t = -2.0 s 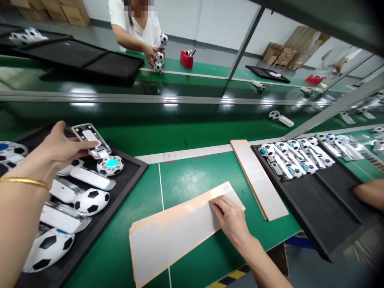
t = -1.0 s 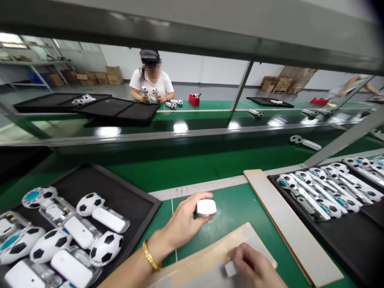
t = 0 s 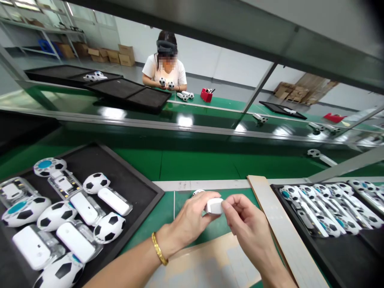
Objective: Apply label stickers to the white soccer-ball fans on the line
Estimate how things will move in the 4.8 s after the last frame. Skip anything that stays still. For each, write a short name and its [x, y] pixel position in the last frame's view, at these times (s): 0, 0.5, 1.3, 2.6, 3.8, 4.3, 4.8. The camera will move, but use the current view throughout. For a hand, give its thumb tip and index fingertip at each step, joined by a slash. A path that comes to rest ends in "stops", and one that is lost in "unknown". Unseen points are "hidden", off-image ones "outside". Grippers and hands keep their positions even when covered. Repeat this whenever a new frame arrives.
white soccer-ball fan: [210, 204] [209, 208] [208, 209] [244, 161] stops
white soccer-ball fan: [107, 194] [107, 194] [107, 194] [107, 194] [123, 182] [131, 175] [205, 203]
left hand: [220, 215]/[222, 198] [221, 216]/[223, 200] [221, 217]/[224, 202] [175, 174]/[182, 168] [126, 186]/[141, 187] [132, 182]/[150, 169] [214, 216]/[215, 195]
right hand: [225, 201]/[226, 212] [225, 203]/[226, 212] [225, 204]/[226, 213] [232, 230]/[230, 227] [239, 250]/[235, 253] unknown

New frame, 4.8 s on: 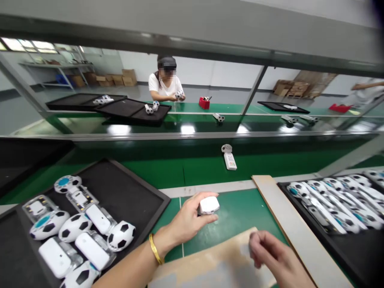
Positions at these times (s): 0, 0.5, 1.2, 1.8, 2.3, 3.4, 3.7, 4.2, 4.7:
white soccer-ball fan: [208, 206] [206, 215] [201, 217] [201, 218] [202, 216] [215, 209] [217, 209] [220, 208] [225, 208]
small grey label sticker: [251, 249] [215, 216] [214, 217] [214, 218] [215, 215] [238, 247] hidden hidden hidden
left hand: [217, 218]/[217, 197] [222, 228]/[222, 205] [222, 228]/[224, 207] [223, 227]/[224, 207] [222, 227]/[224, 206] [216, 216]/[216, 198] [217, 216]/[217, 198] [217, 217]/[218, 198] [220, 217]/[221, 199]
right hand: [253, 233]/[257, 251] [222, 208]/[225, 218] [220, 209]/[223, 220] [220, 209]/[224, 219] [222, 209]/[225, 219] [243, 244]/[244, 250] [242, 244]/[240, 242] [262, 251]/[257, 248] [260, 246]/[262, 254]

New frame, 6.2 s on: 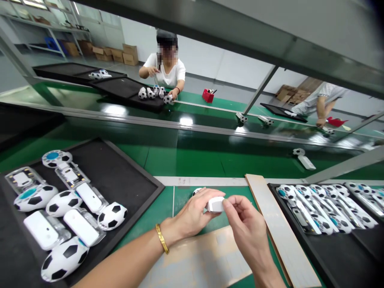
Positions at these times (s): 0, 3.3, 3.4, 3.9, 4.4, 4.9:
white soccer-ball fan: [212, 203] [240, 160] stops
white soccer-ball fan: [100, 207] [121, 185] [130, 179] [191, 183] [210, 197] [210, 203]
small grey label sticker: hidden hidden hidden hidden [241, 261] [216, 208]
left hand: [222, 213]/[227, 197] [128, 179]/[119, 167] [134, 173]/[130, 170] [195, 180]/[186, 169] [215, 207]/[215, 190] [215, 212]/[218, 195]
right hand: [225, 201]/[225, 206] [240, 252]/[237, 256] [241, 254]/[237, 252] [241, 253]/[237, 259] [244, 255]/[247, 268] [224, 202]/[224, 210]

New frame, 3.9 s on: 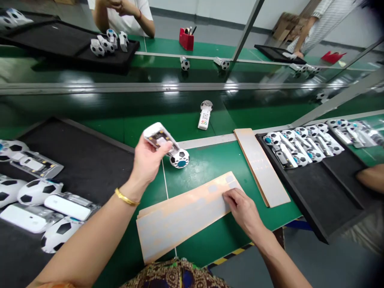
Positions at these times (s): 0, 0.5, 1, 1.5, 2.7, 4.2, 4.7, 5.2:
white soccer-ball fan: [167, 146] [191, 156] [188, 162] [182, 165] [177, 164] [144, 130] [144, 130] [152, 122]
white soccer-ball fan: [27, 161] [27, 161] [27, 161] [27, 161] [27, 161] hidden [45, 142] [160, 168]
small grey label sticker: hidden [226, 202] [197, 166] [195, 166] [193, 164] hidden hidden hidden
left hand: [173, 143]/[161, 134] [198, 165]/[197, 149] [199, 170]/[200, 153] stops
right hand: [227, 196]/[225, 200] [229, 197]/[231, 205] [205, 158]/[206, 166] [201, 158]/[204, 166] [199, 157]/[203, 165] [220, 200]/[215, 199] [216, 202]/[215, 207] [215, 202]/[213, 206]

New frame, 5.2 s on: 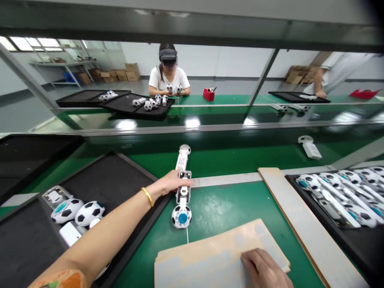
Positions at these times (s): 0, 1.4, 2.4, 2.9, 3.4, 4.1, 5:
white soccer-ball fan: [183, 158] [217, 157] stops
white soccer-ball fan: [183, 200] [219, 206] [212, 209] [211, 209] [212, 208] [213, 207] [217, 207]
left hand: [195, 182]/[190, 179] [230, 213]/[230, 196] [229, 216]/[230, 198] stops
right hand: [245, 256]/[243, 263] [233, 200]/[235, 208] [231, 202]/[232, 209] stops

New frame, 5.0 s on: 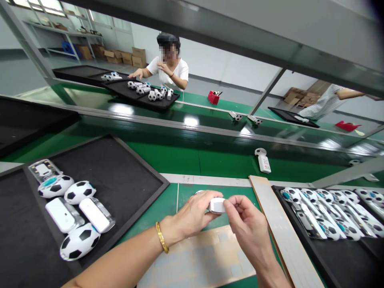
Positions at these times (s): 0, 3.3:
white soccer-ball fan: [214, 204] [232, 157]
white soccer-ball fan: [88, 203] [144, 177]
left hand: [221, 215]/[224, 199] [139, 188]/[153, 170]

